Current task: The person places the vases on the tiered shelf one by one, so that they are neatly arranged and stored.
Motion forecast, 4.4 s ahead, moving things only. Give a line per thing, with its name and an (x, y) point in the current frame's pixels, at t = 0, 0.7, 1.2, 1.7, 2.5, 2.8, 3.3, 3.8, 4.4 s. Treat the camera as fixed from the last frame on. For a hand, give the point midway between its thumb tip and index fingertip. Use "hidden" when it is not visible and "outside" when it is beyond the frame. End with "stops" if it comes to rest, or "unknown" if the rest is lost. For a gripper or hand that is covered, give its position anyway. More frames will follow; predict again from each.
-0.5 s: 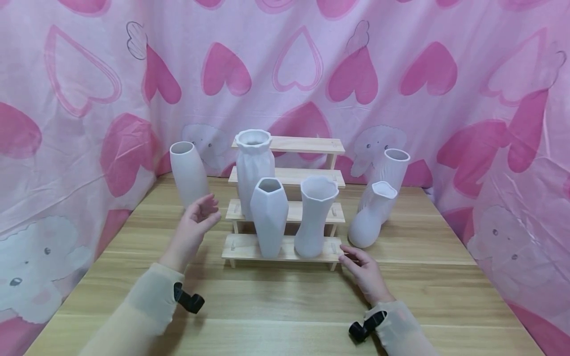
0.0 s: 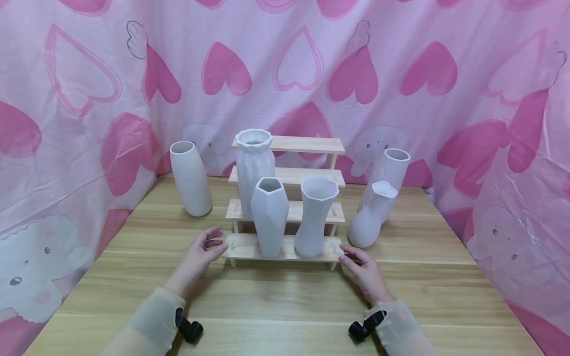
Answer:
small white vase with narrow neck and wavy flared rim: (371, 216) (371, 216) (371, 216) (371, 216) (371, 216) (372, 214) (372, 214) (375, 212) (376, 189)
left hand: (223, 237) (229, 248) stops
right hand: (343, 253) (343, 253) (343, 253) (353, 249) (382, 219) (378, 212) (377, 207) (379, 206) (376, 183)

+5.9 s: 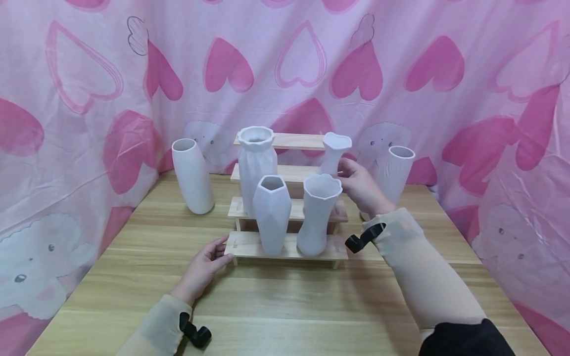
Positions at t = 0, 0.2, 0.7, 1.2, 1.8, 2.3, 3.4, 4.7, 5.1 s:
right hand: (329, 169) (328, 168) (323, 167) (321, 168) (331, 173) (353, 181) (420, 179) (391, 182) (393, 179)

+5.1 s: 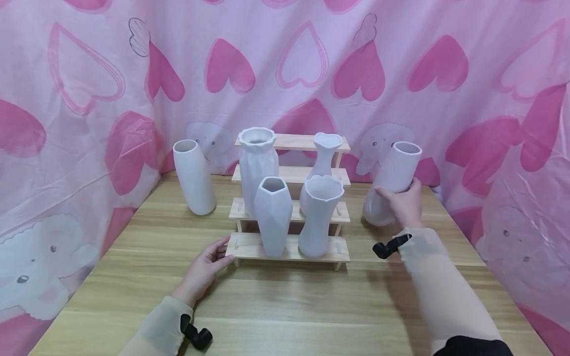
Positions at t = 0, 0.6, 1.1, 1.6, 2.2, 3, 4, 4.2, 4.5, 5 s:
tall white vase with swirl texture: (392, 184) (397, 146) (368, 125) (351, 124) (345, 126) stops
right hand: (396, 180) (393, 141) (365, 122) (351, 122) (346, 123) (346, 126) (350, 133) (358, 137) (373, 155) (360, 214)

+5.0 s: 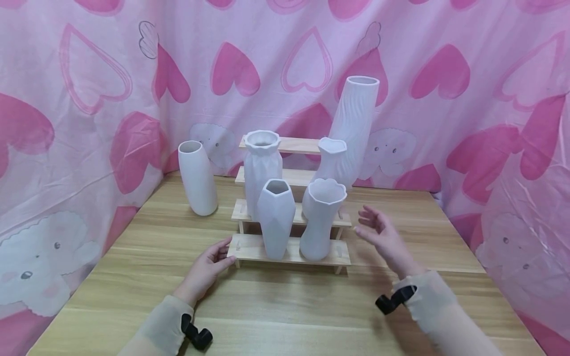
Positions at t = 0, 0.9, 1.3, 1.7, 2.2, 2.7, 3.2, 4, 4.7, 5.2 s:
smooth white oval vase: (198, 178) (198, 178) (198, 178) (198, 178) (198, 178) (198, 178) (198, 179) (197, 176) (200, 130) (228, 127)
left hand: (234, 249) (234, 249) (234, 249) (229, 244) (197, 202) (182, 171) (194, 173) (193, 170) (200, 124) (228, 119)
right hand: (362, 217) (344, 254) stops

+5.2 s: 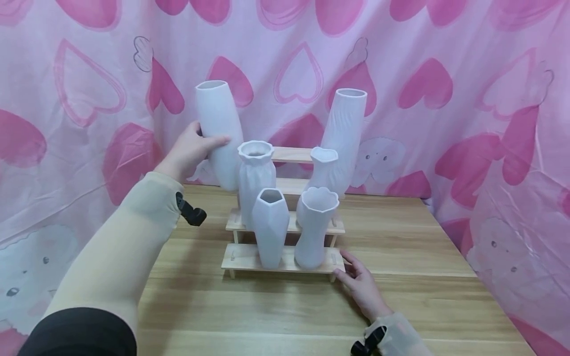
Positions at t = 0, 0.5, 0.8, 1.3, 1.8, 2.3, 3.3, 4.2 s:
smooth white oval vase: (222, 136) (233, 135) (236, 136) stops
left hand: (222, 129) (232, 130) (235, 131) (238, 131) (241, 134) (238, 137) (235, 138) (204, 138)

